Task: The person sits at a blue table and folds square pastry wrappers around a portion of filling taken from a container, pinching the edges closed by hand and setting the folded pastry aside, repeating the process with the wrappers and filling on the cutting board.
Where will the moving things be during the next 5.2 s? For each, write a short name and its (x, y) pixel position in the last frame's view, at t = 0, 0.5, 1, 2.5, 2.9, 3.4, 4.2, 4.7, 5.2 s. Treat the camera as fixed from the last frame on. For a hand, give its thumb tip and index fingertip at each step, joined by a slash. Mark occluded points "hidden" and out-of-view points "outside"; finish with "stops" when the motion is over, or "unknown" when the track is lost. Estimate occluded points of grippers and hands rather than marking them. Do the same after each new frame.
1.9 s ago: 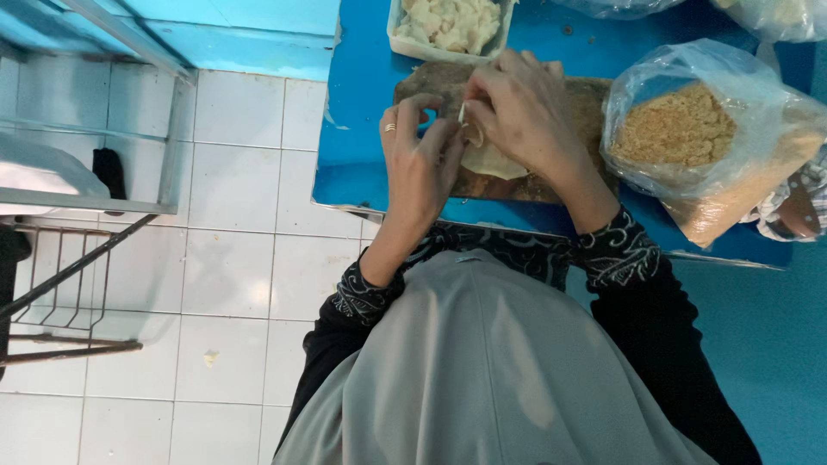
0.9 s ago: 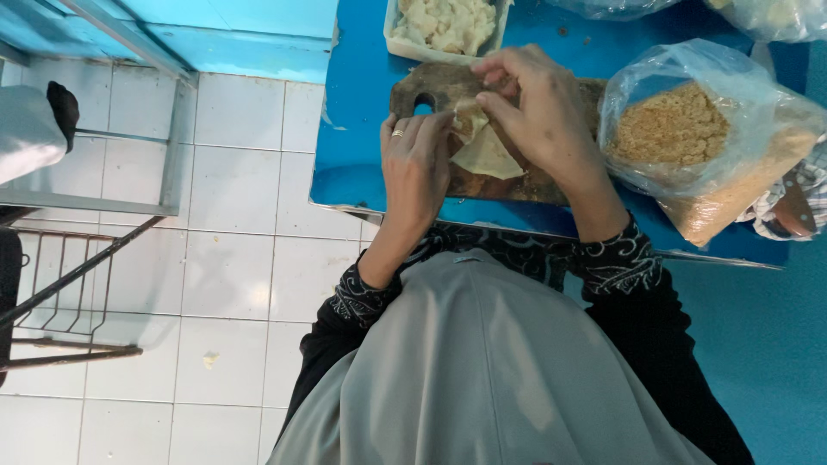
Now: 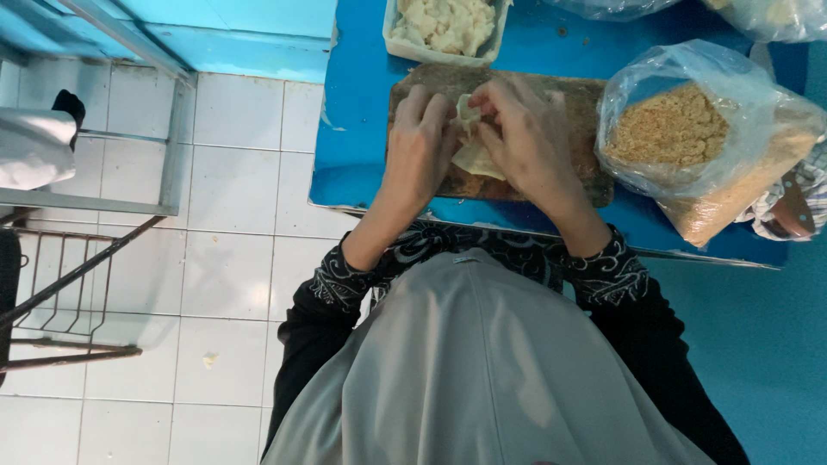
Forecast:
left hand: (451, 132)/(451, 113) (444, 122)/(454, 110) (459, 115)/(470, 98) (458, 113)/(456, 107) (458, 110)/(451, 103) (456, 108)/(447, 101) (470, 119)/(450, 104) (462, 111)/(454, 103) (467, 117)/(450, 102)
right hand: (478, 128)/(478, 108) (466, 159)/(475, 128) (475, 126)/(481, 116) (469, 117)/(477, 109) (472, 121)/(481, 105) (469, 105)/(484, 91) (490, 110)/(499, 97) (511, 124)/(506, 97) (475, 123)/(485, 100)

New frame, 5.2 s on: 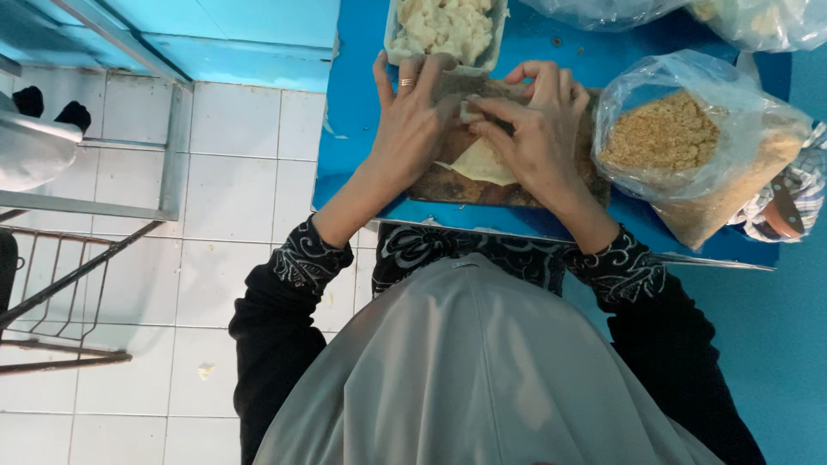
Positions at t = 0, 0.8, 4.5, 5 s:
left hand: (464, 125)/(448, 111) (447, 112)/(442, 100) unknown
right hand: (473, 130)/(482, 108) (466, 118)/(475, 101) (621, 71)/(615, 37) (643, 136)/(641, 123)

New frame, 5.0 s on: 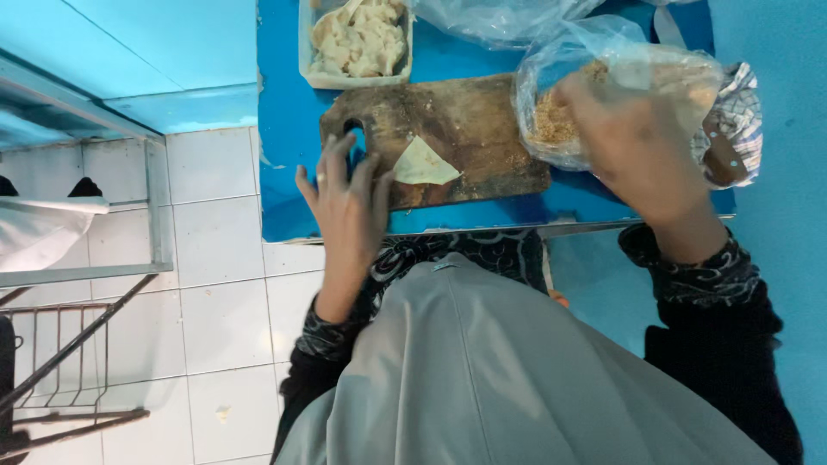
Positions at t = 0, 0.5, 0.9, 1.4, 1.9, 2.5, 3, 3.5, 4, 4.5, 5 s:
pale pastry wrapper: (423, 164) (423, 164) (423, 164) (434, 163) (439, 164) (440, 163) (440, 163) (439, 161) (436, 161) (438, 162) (435, 155)
left hand: (388, 176)/(374, 159) (400, 178)/(395, 175) (400, 177)/(397, 176) (410, 174)/(405, 168) (426, 170)/(421, 148) (426, 171)/(422, 162) (426, 169)/(422, 165) (429, 170)/(421, 166) (417, 197)/(420, 171) (419, 191)/(422, 171) (428, 164)/(421, 149)
right hand: (581, 108)/(576, 97) (559, 128)/(547, 112) (441, 171)/(437, 156) (459, 188)/(469, 165) (462, 179)/(462, 154) (462, 179)/(469, 171) (459, 171)/(469, 151) (456, 157)/(461, 145) (444, 175)/(446, 164) (447, 172)/(449, 161) (442, 169)/(451, 156)

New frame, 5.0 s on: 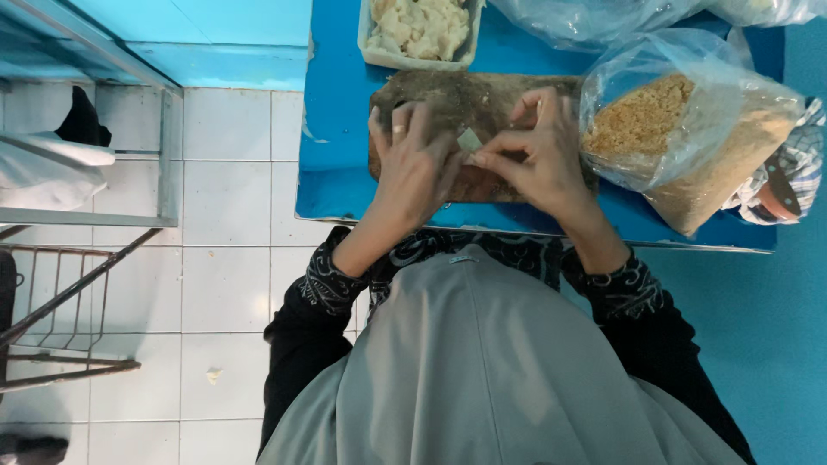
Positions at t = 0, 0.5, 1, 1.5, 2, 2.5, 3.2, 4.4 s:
pale pastry wrapper: (469, 147) (468, 148) (468, 139) (465, 132) (461, 131) (462, 130) (481, 163) outside
left hand: (461, 156)/(456, 140) (458, 173)/(453, 157) (462, 151)/(459, 144) (449, 146)/(449, 143) (424, 131)/(422, 89) (426, 132)/(431, 99) (468, 165)/(459, 155) (336, 96)/(317, 68)
right hand: (474, 163)/(485, 151) (478, 170)/(484, 156) (468, 154)/(484, 135) (472, 148)/(473, 140) (467, 104)/(488, 90) (466, 137)/(476, 119) (474, 172)/(488, 158) outside

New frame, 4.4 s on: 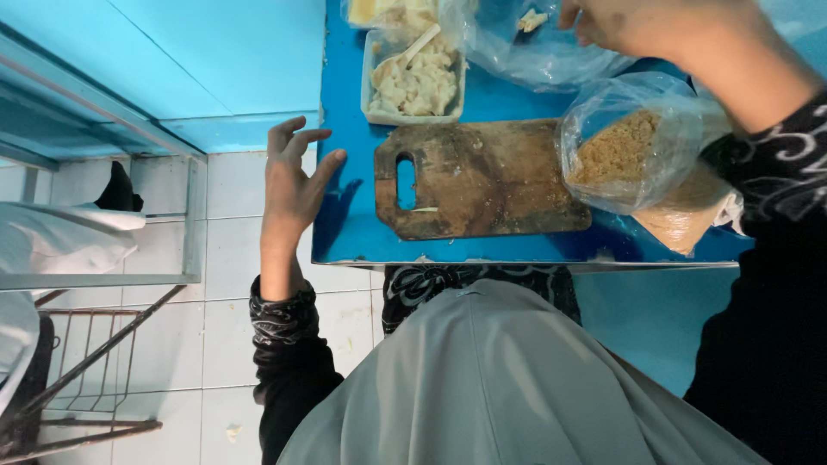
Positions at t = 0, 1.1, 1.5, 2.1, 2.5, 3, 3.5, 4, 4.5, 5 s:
stack of yellow pastry wrappers: (375, 9) hidden hidden (484, 207) (505, 176) (474, 188) (482, 184) (483, 197) (403, 195) (448, 200)
pale pastry wrapper: hidden hidden hidden hidden hidden hidden hidden hidden (546, 142) (477, 170)
left hand: (345, 151)/(327, 129) outside outside (357, 61)/(326, 10) (402, 195)/(390, 174) (456, 194)/(455, 177) (456, 195)/(467, 185) (472, 202)/(473, 196) (389, 197)/(392, 199) (441, 211)/(438, 204)

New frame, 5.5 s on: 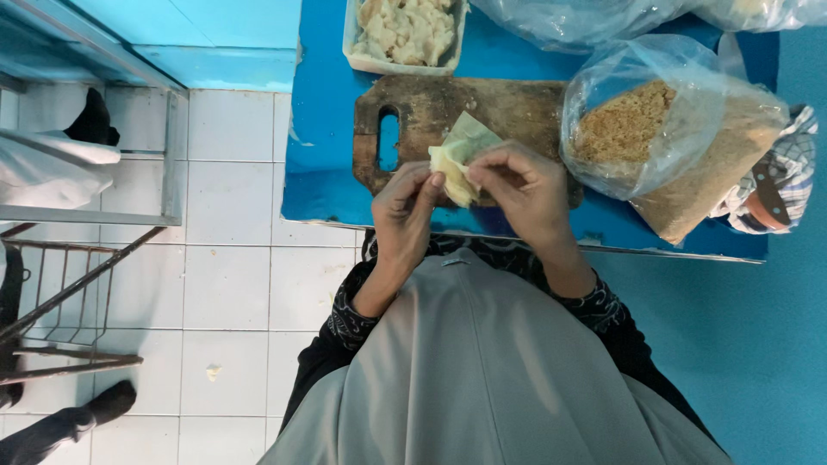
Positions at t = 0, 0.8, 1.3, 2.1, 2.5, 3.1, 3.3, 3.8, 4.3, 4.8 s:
stack of yellow pastry wrappers: (455, 172) (358, 150) (354, 159) (355, 161) (381, 167) (440, 174) (442, 175) (331, 164) stops
left hand: (442, 176)/(447, 171) (344, 160)/(325, 143) (338, 161)/(324, 141) (334, 159)/(322, 141) (363, 165)/(351, 143) (439, 182)/(423, 148) (450, 184)/(428, 145) (330, 160)/(317, 147) (442, 183)/(437, 157) (472, 198)/(469, 176)
right hand: (472, 172)/(472, 166) (488, 166)/(493, 159) (486, 176)/(492, 149) (482, 143)/(485, 132) (482, 145)/(493, 117) (459, 180)/(462, 162) (466, 167)/(464, 160) (496, 167)/(496, 163) (484, 182)/(483, 171) (505, 179)/(498, 165)

